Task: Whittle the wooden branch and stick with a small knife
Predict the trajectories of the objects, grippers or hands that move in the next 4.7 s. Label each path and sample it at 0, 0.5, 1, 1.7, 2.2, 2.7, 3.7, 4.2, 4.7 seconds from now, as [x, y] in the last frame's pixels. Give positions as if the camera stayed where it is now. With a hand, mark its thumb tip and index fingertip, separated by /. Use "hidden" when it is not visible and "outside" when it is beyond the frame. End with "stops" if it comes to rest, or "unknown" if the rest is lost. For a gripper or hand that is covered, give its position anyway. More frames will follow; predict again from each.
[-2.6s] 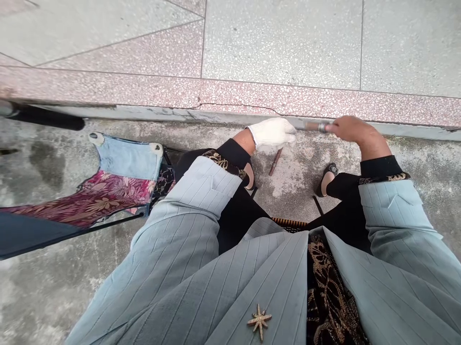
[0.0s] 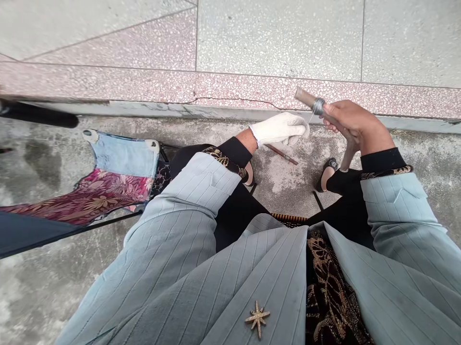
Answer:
crooked wooden branch wrapped with wire: [333, 119] [320, 140] [332, 138] [335, 118] [317, 139] [327, 137] [326, 133] [321, 124] [332, 126]
small coil of thin silver wire: [305, 129] [302, 131] [302, 132] [301, 132] [299, 133] hidden hidden [298, 127] [298, 122]
right hand: [315, 108]/[325, 122] [310, 143]/[329, 144] [327, 136]/[329, 145] [322, 101]/[325, 121] [310, 140]/[326, 143] [323, 132]/[326, 144] [317, 133]/[318, 139] [308, 127]/[321, 131] [326, 119]/[322, 131]

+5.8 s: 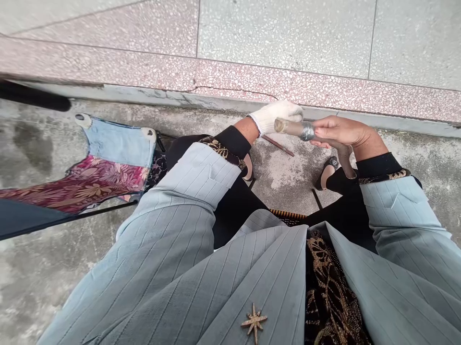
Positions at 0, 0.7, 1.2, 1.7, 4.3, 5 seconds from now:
crooked wooden branch wrapped with wire: [323, 135] [318, 125] [323, 134] [325, 120] [326, 140] [327, 138]
short thin brown stick: [278, 146] [277, 138] [278, 143] [273, 144] [276, 139] [288, 144]
right hand: [312, 133]/[316, 142] [307, 121]/[317, 128] [313, 130]/[316, 138] [309, 117]/[319, 125] [314, 139]/[321, 142] [325, 128]/[320, 140]

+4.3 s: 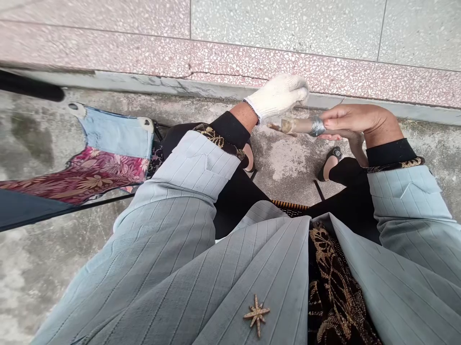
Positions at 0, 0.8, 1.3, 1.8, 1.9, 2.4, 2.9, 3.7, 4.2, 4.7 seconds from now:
crooked wooden branch wrapped with wire: [331, 128] [332, 126] [337, 104] [330, 123] [319, 125] [345, 97] [316, 138] [323, 131] [339, 103] [327, 130]
short thin brown stick: [277, 127] [290, 134] [286, 126] [283, 121] [283, 122] [282, 126] [286, 123] [277, 121] [280, 126] [276, 130]
small coil of thin silver wire: [303, 90] [305, 93] [307, 103] [302, 87] [301, 93] [307, 107] [301, 103] [301, 97] [307, 108] [305, 96]
left hand: [304, 97]/[304, 107] [304, 99]/[303, 106] [310, 110]/[308, 117] [301, 97]/[304, 105] [301, 100]/[302, 108] [313, 117]/[310, 126] [301, 116]/[299, 124] [301, 113]/[297, 116] [307, 116]/[305, 123] [304, 104]/[306, 112]
right hand: [319, 126]/[326, 131] [331, 114]/[325, 129] [324, 82]/[325, 101] [320, 115]/[321, 129] [305, 131]/[315, 135] [336, 74]/[333, 93] [306, 139]/[314, 141] [312, 133]/[318, 135] [327, 83]/[328, 104] [318, 132]/[328, 137]

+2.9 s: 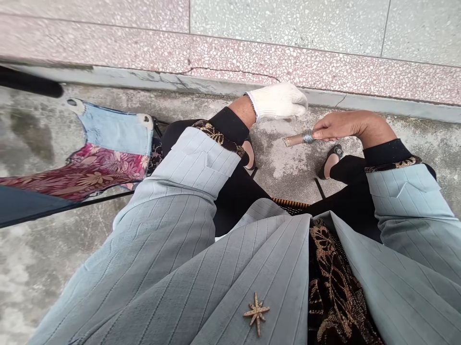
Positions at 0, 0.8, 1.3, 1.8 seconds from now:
crooked wooden branch wrapped with wire: [317, 135] [325, 129] [341, 99] [329, 127]
short thin brown stick: [287, 120] [277, 117] [281, 123] [276, 127]
left hand: [302, 113]/[300, 121] [302, 110]/[298, 113] [308, 113]/[307, 120] [305, 101]/[307, 109]
right hand: [307, 136]/[315, 139] [314, 130]/[319, 132] [330, 79]/[330, 100] [319, 130]/[329, 134]

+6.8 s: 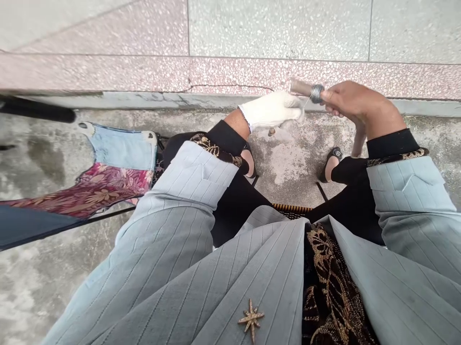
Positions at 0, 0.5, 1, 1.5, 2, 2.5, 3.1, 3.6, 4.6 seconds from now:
crooked wooden branch wrapped with wire: [331, 101] [323, 138] [338, 145] [359, 127] [337, 116] [356, 128] [330, 159] [361, 126] [351, 143]
short thin brown stick: [272, 131] [278, 149] [280, 153] [285, 151] [284, 150] [294, 159] [276, 157] [286, 159] [291, 160]
small coil of thin silver wire: [300, 108] [295, 115] [296, 114] [306, 132] [305, 134] [305, 130] [301, 126] [302, 133] hidden
left hand: [300, 116]/[299, 124] [296, 121]/[296, 127] [295, 113]/[293, 130] [311, 137]/[307, 143] [310, 141]/[305, 145] [311, 137]/[305, 142] [301, 131]/[302, 136] [310, 138]/[304, 143] [306, 134]/[305, 138]
right hand: [312, 98]/[327, 110] [310, 143]/[330, 139] [325, 149]/[330, 151] [361, 101]/[339, 120] [321, 115]/[331, 125] [358, 110]/[339, 124] [323, 165]/[336, 165] [357, 101]/[340, 123] [334, 137]/[334, 149]

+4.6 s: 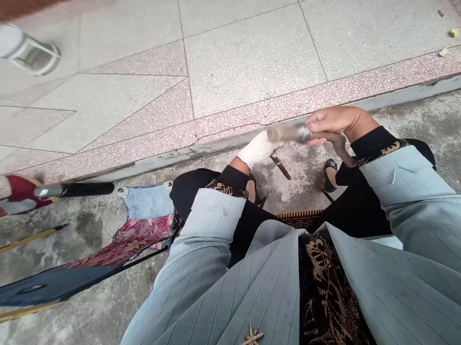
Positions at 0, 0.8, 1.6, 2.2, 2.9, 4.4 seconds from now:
crooked wooden branch wrapped with wire: [316, 134] [320, 138] [317, 120] [304, 128] [304, 138] [305, 148]
short thin brown stick: [281, 167] hidden [277, 157] [282, 166] stops
right hand: [297, 133]/[308, 144] [303, 133]/[312, 145] [300, 107]/[302, 125] [289, 128]/[304, 137] [295, 140]/[311, 143] [298, 151]/[316, 148]

